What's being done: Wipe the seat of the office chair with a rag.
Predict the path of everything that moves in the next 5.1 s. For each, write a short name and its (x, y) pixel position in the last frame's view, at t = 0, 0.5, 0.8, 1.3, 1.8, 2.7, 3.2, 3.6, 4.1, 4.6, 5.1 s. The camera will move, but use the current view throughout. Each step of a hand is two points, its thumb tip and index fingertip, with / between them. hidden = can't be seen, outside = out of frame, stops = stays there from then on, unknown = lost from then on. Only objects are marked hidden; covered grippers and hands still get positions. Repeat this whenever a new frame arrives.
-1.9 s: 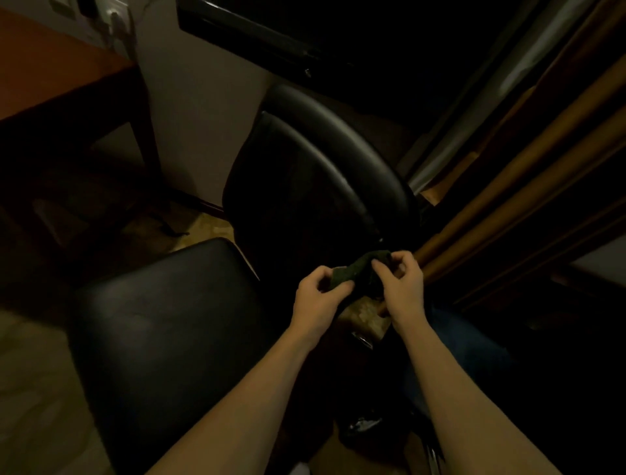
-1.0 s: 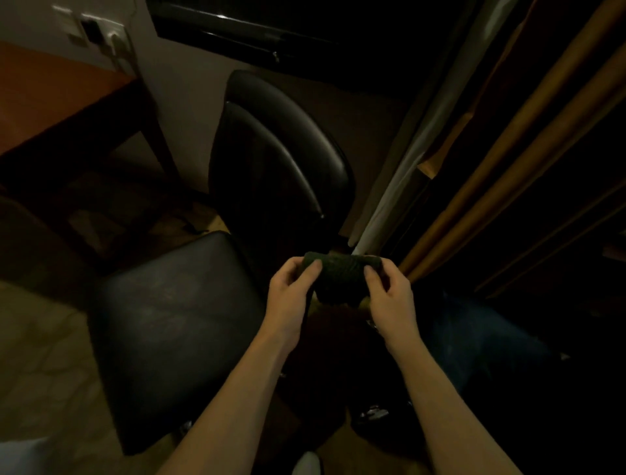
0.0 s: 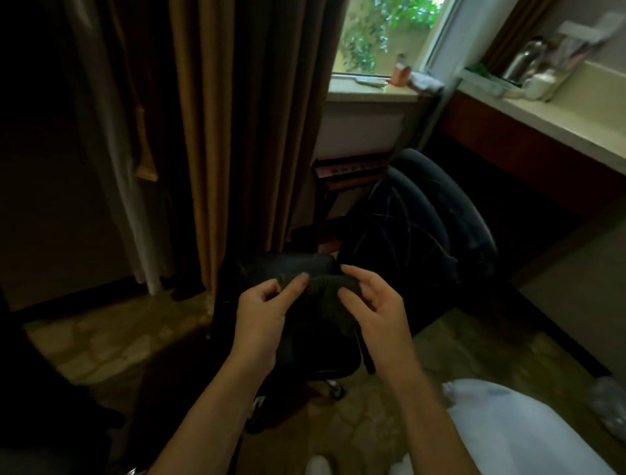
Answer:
dark green rag: (319, 302) (467, 270) (508, 264) (505, 266) (508, 284) (416, 351) (420, 347) (396, 341) (401, 353) (363, 349) (410, 337)
left hand: (307, 278)/(310, 289) (454, 253)/(442, 269) (492, 246)/(487, 267) (502, 258)/(491, 249) (496, 276)/(494, 275) (392, 366)/(393, 370) (402, 360)/(400, 367) (374, 348)/(371, 355) (385, 353)/(377, 363) (350, 347)/(344, 363) (391, 340)/(386, 351)
right hand: (341, 289)/(340, 266) (486, 261)/(483, 253) (523, 255)/(526, 251) (516, 249)/(512, 249) (508, 263)/(506, 267) (435, 334)/(437, 328) (437, 328)/(440, 327) (418, 326)/(422, 321) (421, 349)/(427, 335) (374, 339)/(375, 328) (429, 326)/(437, 320)

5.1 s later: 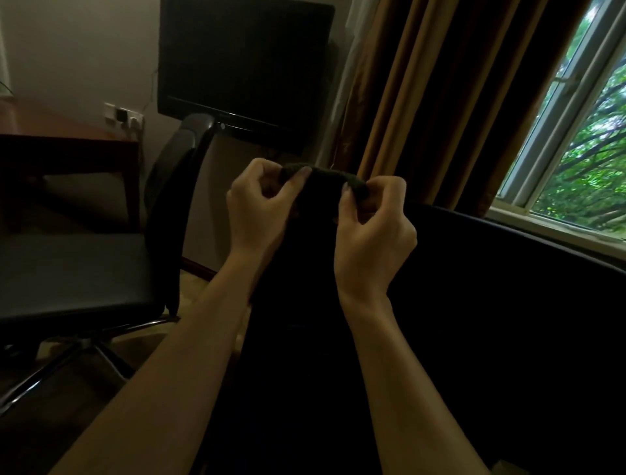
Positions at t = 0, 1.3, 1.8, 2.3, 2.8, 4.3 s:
dark green rag: (323, 190) (289, 288) (287, 323) (285, 297) (275, 308) (282, 275)
left hand: (300, 170)/(290, 176) (273, 274)/(263, 285) (276, 310)/(258, 305) (274, 288)/(281, 289) (267, 298)/(271, 298) (278, 263)/(282, 266)
right hand: (347, 185)/(363, 188) (307, 275)/(319, 271) (305, 314)/(312, 329) (299, 288)/(297, 298) (291, 304)/(291, 308) (300, 273)/(299, 279)

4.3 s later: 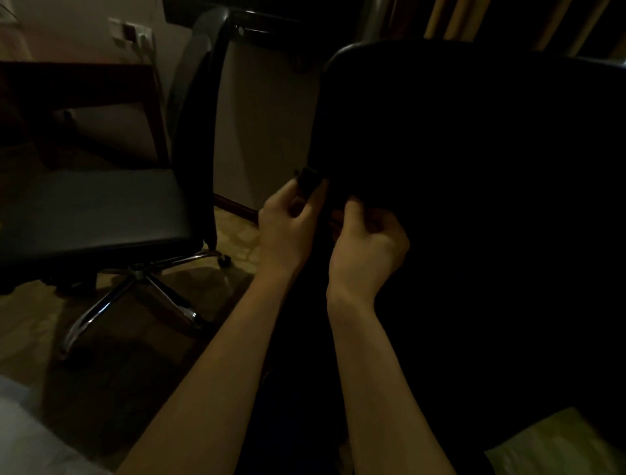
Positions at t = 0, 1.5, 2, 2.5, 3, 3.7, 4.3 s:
dark green rag: (332, 198) (300, 344) (290, 382) (290, 350) (305, 331) (321, 394) (359, 345)
left hand: (326, 182)/(331, 186) (290, 331)/(295, 328) (279, 364)/(278, 368) (277, 335)/(282, 336) (292, 321)/(296, 328) (309, 383)/(317, 381) (347, 326)/(349, 314)
right hand: (354, 194)/(354, 203) (310, 343)/(314, 341) (294, 375)/(297, 382) (299, 348)/(304, 349) (314, 330)/(316, 325) (333, 389)/(334, 389) (376, 338)/(374, 337)

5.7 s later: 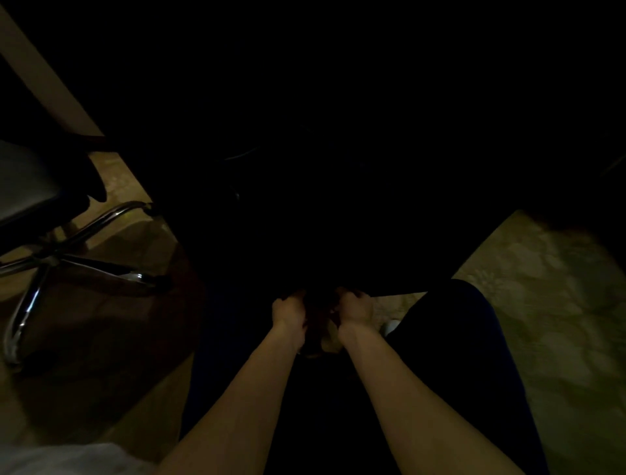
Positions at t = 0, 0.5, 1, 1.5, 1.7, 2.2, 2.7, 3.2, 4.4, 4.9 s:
dark green rag: (321, 302) (350, 239) (355, 282) (360, 305) (364, 301) (397, 255) (409, 267) (411, 292) (449, 268) (451, 246)
left hand: (302, 294)/(309, 291) (318, 219)/(323, 216) (330, 269)/(332, 262) (347, 301)/(346, 296) (349, 299)/(352, 296) (374, 243)/(370, 237) (391, 259)/(384, 250) (408, 290)/(400, 290) (436, 269)/(431, 262) (428, 240)/(424, 236)
right hand: (339, 295)/(334, 287) (368, 217)/(363, 215) (369, 266)/(363, 268) (371, 299)/(369, 304) (377, 295)/(374, 299) (417, 239)/(408, 250) (430, 249)/(426, 262) (432, 279)/(426, 277) (464, 263)/(460, 266) (472, 231)/(470, 240)

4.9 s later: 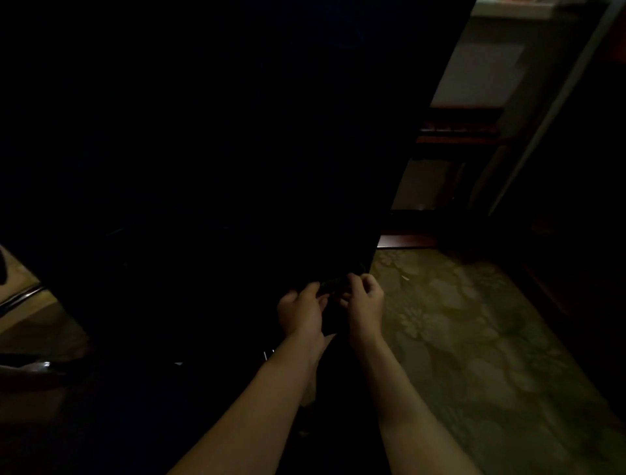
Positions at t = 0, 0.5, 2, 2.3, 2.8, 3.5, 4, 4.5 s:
dark green rag: (335, 290) (329, 235) (266, 289) (253, 294) (184, 244) (168, 293) (92, 211) (112, 227)
left hand: (315, 287)/(314, 284) (302, 228)/(302, 225) (239, 280)/(241, 276) (225, 288)/(228, 286) (151, 236)/(153, 233) (144, 291)/(147, 282) (49, 202)/(59, 201) (71, 220)/(85, 222)
right hand: (350, 275)/(347, 283) (346, 220)/(339, 229) (285, 267)/(280, 273) (266, 279)/(264, 280) (207, 221)/(203, 229) (180, 282)/(187, 279) (111, 195)/(116, 195) (124, 210)/(133, 215)

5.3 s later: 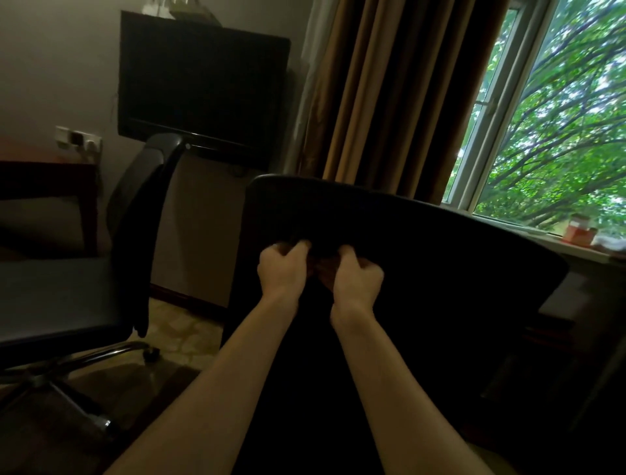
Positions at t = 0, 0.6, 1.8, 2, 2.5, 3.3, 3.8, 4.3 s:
dark green rag: (324, 257) (332, 260) (369, 229) (388, 204) (359, 317) (338, 347) (377, 278) (385, 377)
left hand: (306, 241)/(310, 247) (316, 243)/(314, 249) (347, 220)/(354, 223) (367, 193)/(374, 204) (343, 300)/(333, 302) (325, 334)/(314, 334) (359, 262)/(361, 263) (370, 366)/(370, 363)
right hand: (341, 245)/(332, 249) (347, 250)/(339, 257) (393, 223)/(379, 235) (412, 200)/(394, 215) (373, 306)/(365, 316) (350, 334)/(344, 351) (394, 268)/(384, 278) (399, 362)/(394, 366)

